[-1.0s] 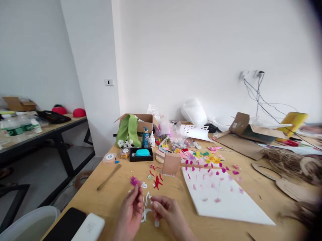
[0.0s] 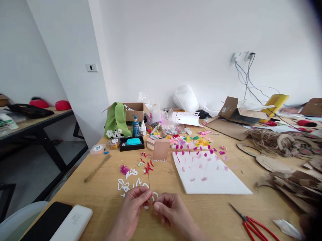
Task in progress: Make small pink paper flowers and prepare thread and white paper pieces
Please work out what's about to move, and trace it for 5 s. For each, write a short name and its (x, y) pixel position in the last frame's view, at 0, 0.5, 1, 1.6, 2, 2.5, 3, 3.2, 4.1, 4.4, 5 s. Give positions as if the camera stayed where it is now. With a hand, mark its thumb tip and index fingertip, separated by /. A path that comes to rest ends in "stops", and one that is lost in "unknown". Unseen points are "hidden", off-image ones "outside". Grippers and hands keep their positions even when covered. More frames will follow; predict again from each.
thin thread: (152, 199) (152, 202) (153, 202) (152, 204) (152, 202) (152, 201) (153, 199) (152, 199) (152, 199) (151, 198) (136, 199)
left hand: (152, 191)/(150, 192) (153, 191)/(151, 194) (155, 192)/(153, 195) (155, 193)/(152, 197) (154, 191)/(149, 194) (154, 192)/(149, 195) (152, 190)/(148, 194) (152, 190)/(148, 194) (151, 190)/(148, 194) (148, 187)/(144, 190) (112, 173)/(107, 173)
right hand: (153, 202)/(156, 209) (150, 206)/(157, 215) (150, 205)/(157, 214) (150, 206)/(157, 216) (152, 203)/(158, 213) (152, 202)/(157, 214) (154, 199)/(159, 208) (154, 198)/(159, 208) (153, 199)/(160, 211) (154, 201)/(160, 210) (168, 232)/(166, 234)

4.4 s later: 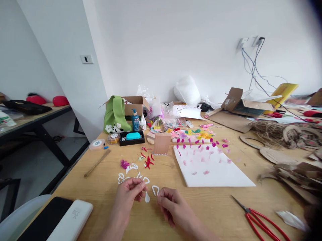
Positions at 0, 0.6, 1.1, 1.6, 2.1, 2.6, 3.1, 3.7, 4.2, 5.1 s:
thin thread: (152, 192) (136, 194) (152, 198) (154, 196) (146, 198) (154, 204) (155, 199) (155, 199) (155, 200) (151, 192)
left hand: (148, 182)/(145, 184) (111, 168)/(106, 169) (152, 184)/(148, 187) (153, 186)/(150, 189) (127, 172)/(123, 172) (145, 181)/(142, 182) (157, 190)/(154, 193) (157, 190)/(153, 193) (157, 190)/(153, 193) (140, 178)/(136, 179)
right hand: (155, 196)/(160, 204) (169, 225)/(167, 227) (153, 207)/(156, 207) (155, 199)/(161, 208) (169, 228)/(170, 232) (164, 227)/(171, 233) (153, 202)/(161, 210) (155, 200)/(161, 209) (154, 201)/(162, 211) (167, 208)/(169, 210)

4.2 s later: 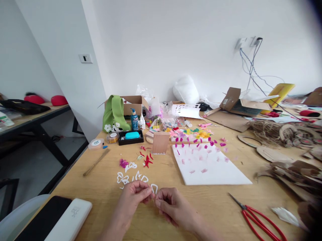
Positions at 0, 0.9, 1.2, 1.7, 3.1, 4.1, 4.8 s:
thin thread: (154, 197) (150, 190) (147, 196) (151, 194) (154, 194) (148, 196) (156, 195)
left hand: (155, 188)/(152, 191) (138, 176)/(135, 177) (128, 172)/(125, 172) (137, 176)/(134, 175) (148, 183)/(145, 185) (126, 172)/(123, 172) (148, 185)/(144, 188)
right hand: (153, 199)/(160, 208) (166, 205)/(168, 207) (175, 221)/(174, 225) (171, 213)/(179, 221) (163, 202)/(164, 206) (182, 223)/(185, 230) (167, 202)/(172, 205)

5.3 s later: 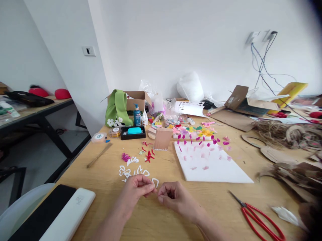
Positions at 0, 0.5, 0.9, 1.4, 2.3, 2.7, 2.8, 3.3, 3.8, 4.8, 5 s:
thin thread: (156, 193) (157, 191) (156, 190) (154, 189) (168, 198) (174, 202) (174, 200) (171, 202) (168, 212) (168, 209) (169, 204)
left hand: (157, 185)/(153, 188) (156, 185)/(153, 187) (152, 181)/(149, 183) (136, 171)/(133, 173) (113, 166)/(111, 171) (112, 158)/(109, 162) (110, 161)/(108, 163) (161, 225)/(160, 200) outside/(159, 228) (160, 209)/(167, 199) (162, 200)/(166, 208)
right hand: (157, 199)/(159, 202) (159, 195)/(162, 198) (162, 198)/(163, 198) (178, 207)/(177, 208) unknown

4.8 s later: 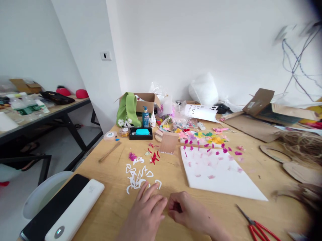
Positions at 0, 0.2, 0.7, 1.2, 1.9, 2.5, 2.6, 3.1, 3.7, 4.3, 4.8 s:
white teardrop-outline paper piece: (158, 183) (158, 183) (158, 183) (158, 183) (158, 183) (158, 183) (158, 183) (157, 183) (155, 189) (157, 185) (155, 184)
thin thread: (168, 212) (169, 207) (163, 191) (163, 190) (162, 188) (161, 182) (161, 181) (146, 175) (156, 183) (161, 178) (159, 180)
left hand: (160, 209)/(167, 201) (163, 202)/(166, 210) (155, 189)/(159, 197) (158, 189)/(160, 197) (156, 186)/(158, 194) (151, 182)/(151, 191) (150, 182)/(150, 190) (146, 174)/(147, 180) (158, 182)/(156, 186) (157, 180)/(154, 184) (157, 180)/(154, 185)
right hand: (174, 214)/(172, 216) (175, 211)/(174, 212) (167, 189)/(169, 191) (166, 189)/(169, 195) (165, 185)/(169, 195) (170, 180)/(174, 190) (171, 179)/(174, 190) (159, 186)/(159, 184) (156, 184)/(160, 186) (166, 176)/(168, 179) (165, 181)/(164, 184)

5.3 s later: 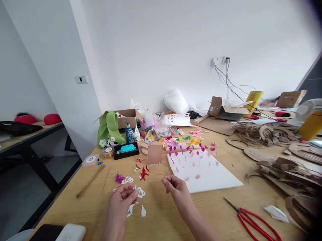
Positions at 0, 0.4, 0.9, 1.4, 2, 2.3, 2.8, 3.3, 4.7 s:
white teardrop-outline paper piece: (137, 193) (145, 195) (148, 198) (147, 197) (146, 196) (147, 198) (149, 199) (148, 198) (146, 203)
thin thread: (152, 185) (152, 189) (151, 196) (151, 195) (150, 196) (151, 195) (151, 198) (150, 197) (151, 200)
left hand: (139, 189)/(134, 187) (145, 193)/(141, 191) (150, 195)/(147, 193) (148, 194)/(146, 191) (147, 192)/(145, 192) (148, 192)/(147, 194) (149, 193)/(147, 196) (149, 192)/(147, 196) (149, 192)/(147, 199)
right hand: (163, 177)/(164, 184) (157, 183)/(160, 191) (149, 195)/(152, 202) (150, 195)/(153, 201) (151, 198)/(153, 201) (151, 193)/(152, 203) (149, 195)/(154, 206) (150, 193)/(153, 205) (150, 202)/(153, 209)

